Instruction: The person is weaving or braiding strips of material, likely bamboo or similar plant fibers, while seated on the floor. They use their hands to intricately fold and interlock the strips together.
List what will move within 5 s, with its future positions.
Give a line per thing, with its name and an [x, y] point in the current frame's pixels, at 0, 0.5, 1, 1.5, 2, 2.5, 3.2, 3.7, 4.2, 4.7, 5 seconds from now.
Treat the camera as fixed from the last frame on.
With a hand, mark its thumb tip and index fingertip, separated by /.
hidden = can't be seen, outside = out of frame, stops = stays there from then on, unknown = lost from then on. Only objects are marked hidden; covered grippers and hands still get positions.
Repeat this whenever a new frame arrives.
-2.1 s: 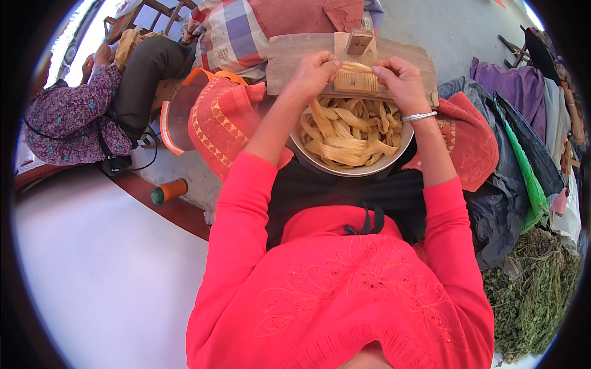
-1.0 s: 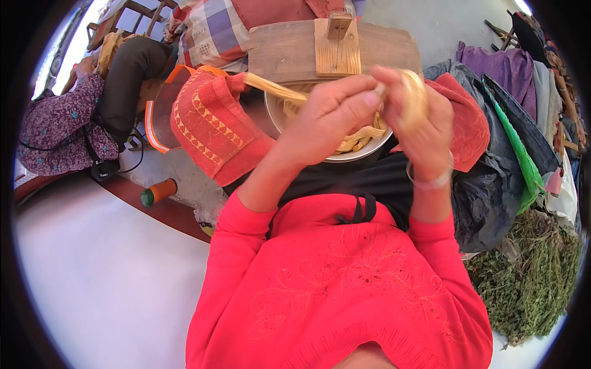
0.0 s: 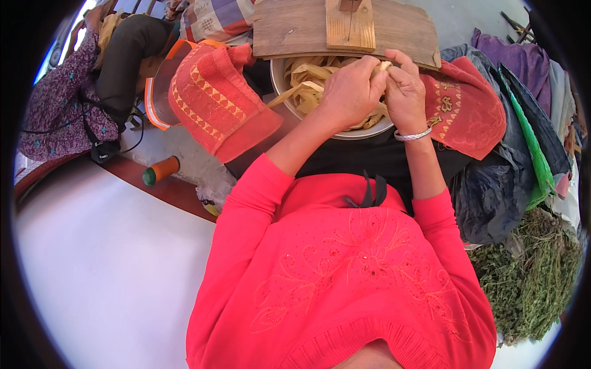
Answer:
long pale yellow strip: [379, 68] [360, 84] [369, 70] [347, 26] [356, 49] [369, 70] [376, 68] [372, 85] [370, 74] [365, 79] [368, 87]
left hand: [383, 76]/[375, 67] [359, 90]/[359, 88] [362, 68]/[360, 67] [333, 22]/[333, 25] [361, 52]/[365, 57] [355, 51]/[365, 68] [365, 76]/[366, 73] [376, 93]/[379, 74] [366, 73]/[372, 75] [363, 88]/[354, 87] [359, 90]/[354, 88]
right hand: [380, 75]/[376, 70] [405, 48]/[394, 44] [389, 67]/[385, 60] [370, 27]/[369, 26] [360, 42]/[365, 48] [360, 66]/[350, 71] [375, 69]/[372, 67] [370, 86]/[360, 77] [375, 72]/[372, 70] [378, 70]/[379, 74] [393, 83]/[398, 88]

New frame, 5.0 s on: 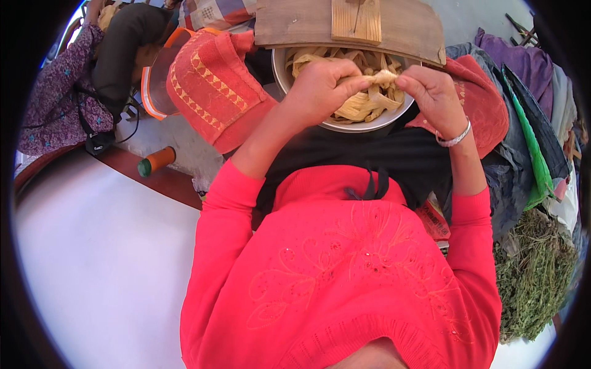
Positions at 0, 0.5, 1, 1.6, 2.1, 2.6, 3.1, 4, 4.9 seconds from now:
long pale yellow strip: [374, 79] [355, 17] [330, 15] [353, 94] [336, 68] outside hidden hidden hidden
long pale yellow strip: hidden hidden hidden hidden hidden [361, 99] [412, 34] [363, 107] [376, 96]
left hand: [364, 81]/[359, 79] [340, 17]/[345, 16] [327, 11]/[321, 8] [367, 109]/[367, 103] [334, 75]/[346, 72] [267, 7]/[279, 1] [179, 37]/[170, 25] [343, 115]/[338, 125] [398, 87]/[391, 84]
right hand: [400, 77]/[404, 82] [396, 21]/[392, 32] [393, 30]/[398, 42] [374, 114]/[383, 117] [363, 97]/[367, 93] [375, 103]/[378, 95] [448, 73]/[435, 31] [364, 128]/[368, 113] [400, 95]/[405, 103]

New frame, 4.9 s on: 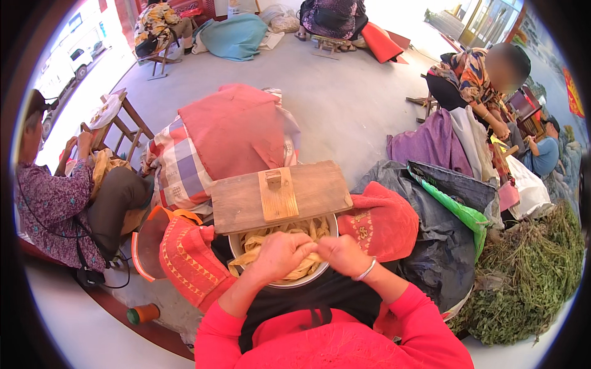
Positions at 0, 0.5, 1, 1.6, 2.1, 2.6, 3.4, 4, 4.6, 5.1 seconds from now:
long pale yellow strip: [300, 258] [302, 225] [304, 244] [261, 269] [293, 258] [279, 210] [286, 236] [311, 229] [305, 232] [300, 233]
left hand: [312, 248]/[309, 246] [309, 238]/[311, 223] [297, 250]/[299, 239] [299, 232]/[295, 230] [300, 257]/[298, 257] [277, 215]/[277, 212] [288, 224]/[291, 225] [303, 236]/[309, 229] [296, 242]/[296, 232] [302, 236]/[295, 231]
right hand: [316, 251]/[323, 254] [304, 225]/[297, 212] [302, 242]/[292, 241] [303, 235]/[301, 231] [329, 193]/[324, 188] [296, 203]/[294, 203] [283, 215]/[290, 215] [299, 230]/[293, 227] [303, 231]/[301, 232] [300, 237]/[296, 234]

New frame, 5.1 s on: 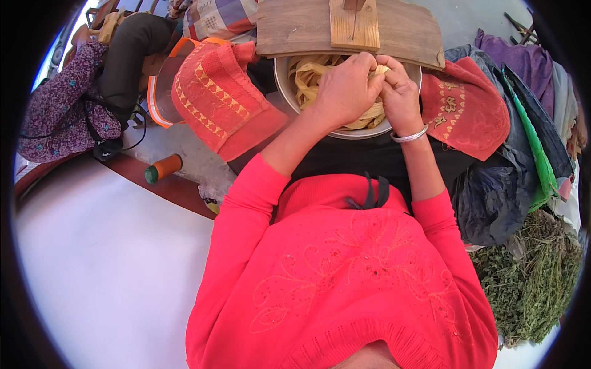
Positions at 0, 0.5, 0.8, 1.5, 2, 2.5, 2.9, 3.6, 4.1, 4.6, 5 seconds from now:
long pale yellow strip: [378, 72] [353, 85] [369, 71] [345, 26] [337, 11] [299, 101] [314, 70] [413, 59] [390, 77] [389, 62] [366, 72]
left hand: [381, 76]/[372, 68] [351, 89]/[346, 83] [364, 71]/[360, 64] [334, 23]/[333, 24] [311, 8]/[318, 16] [245, 71]/[266, 66] [373, 87]/[379, 89] [410, 77]/[419, 62] [379, 80]/[384, 68] [386, 64]/[380, 61] [362, 77]/[360, 72]
right hand: [375, 78]/[371, 73] [405, 62]/[401, 46] [383, 70]/[375, 66] [371, 24]/[370, 23] [458, 129]/[444, 84] [493, 289]/[475, 291] [364, 80]/[373, 73] [417, 50]/[399, 37] [384, 73]/[380, 80] [389, 69]/[386, 62] [409, 50]/[403, 40]

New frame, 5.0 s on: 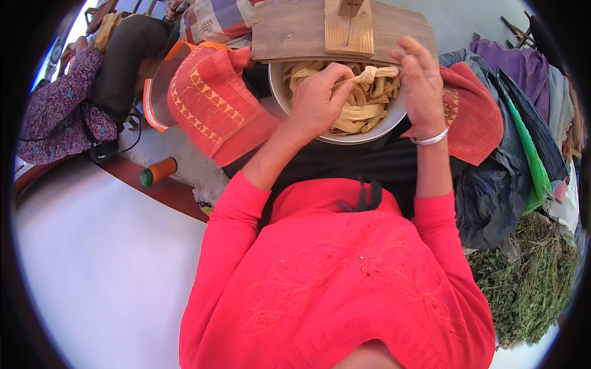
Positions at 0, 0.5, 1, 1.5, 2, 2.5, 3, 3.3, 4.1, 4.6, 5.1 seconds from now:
long pale yellow strip: [358, 78] [360, 48] [325, 30] [375, 81] [428, 89] [373, 83] [372, 79] [366, 67] [357, 56] [344, 26] [345, 78]
small pale yellow knot: hidden hidden hidden hidden hidden hidden hidden hidden hidden [376, 27] [368, 42]
left hand: [354, 83]/[352, 78] [352, 48]/[351, 49] [320, 29]/[316, 30] [363, 81]/[369, 83] [418, 120]/[423, 75] [363, 90]/[365, 83] [374, 91]/[372, 68] [365, 63]/[368, 63] [347, 60]/[345, 56] [333, 23]/[335, 26] [353, 55]/[353, 56]
right hand: [401, 55]/[395, 45] [382, 46]/[376, 45] [369, 41]/[370, 39] [379, 54]/[390, 61] [422, 88]/[413, 62] [371, 81]/[371, 85] [369, 79]/[361, 72] [372, 69]/[371, 65] [387, 59]/[391, 70] [384, 28]/[386, 38] [365, 49]/[375, 34]

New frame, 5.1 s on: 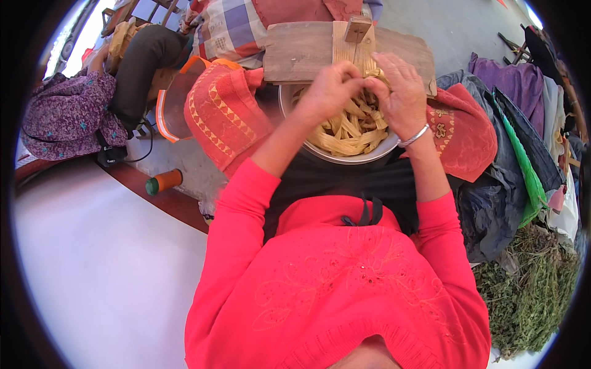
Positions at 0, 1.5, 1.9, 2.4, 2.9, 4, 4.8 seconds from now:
long pale yellow strip: [351, 101] [376, 110] [381, 101] [370, 106] [367, 109] [375, 222] [359, 61]
left hand: [359, 80]/[358, 80] [369, 114]/[375, 102] [374, 99]/[372, 84] [370, 101]/[372, 102] [366, 115]/[365, 104] [385, 261]/[402, 219] [346, 63]/[348, 60]
right hand: [370, 76]/[379, 60] [375, 106]/[367, 103] [383, 102]/[379, 95] [376, 100]/[376, 101] [381, 104]/[380, 100] [484, 205]/[438, 177] [381, 58]/[377, 55]

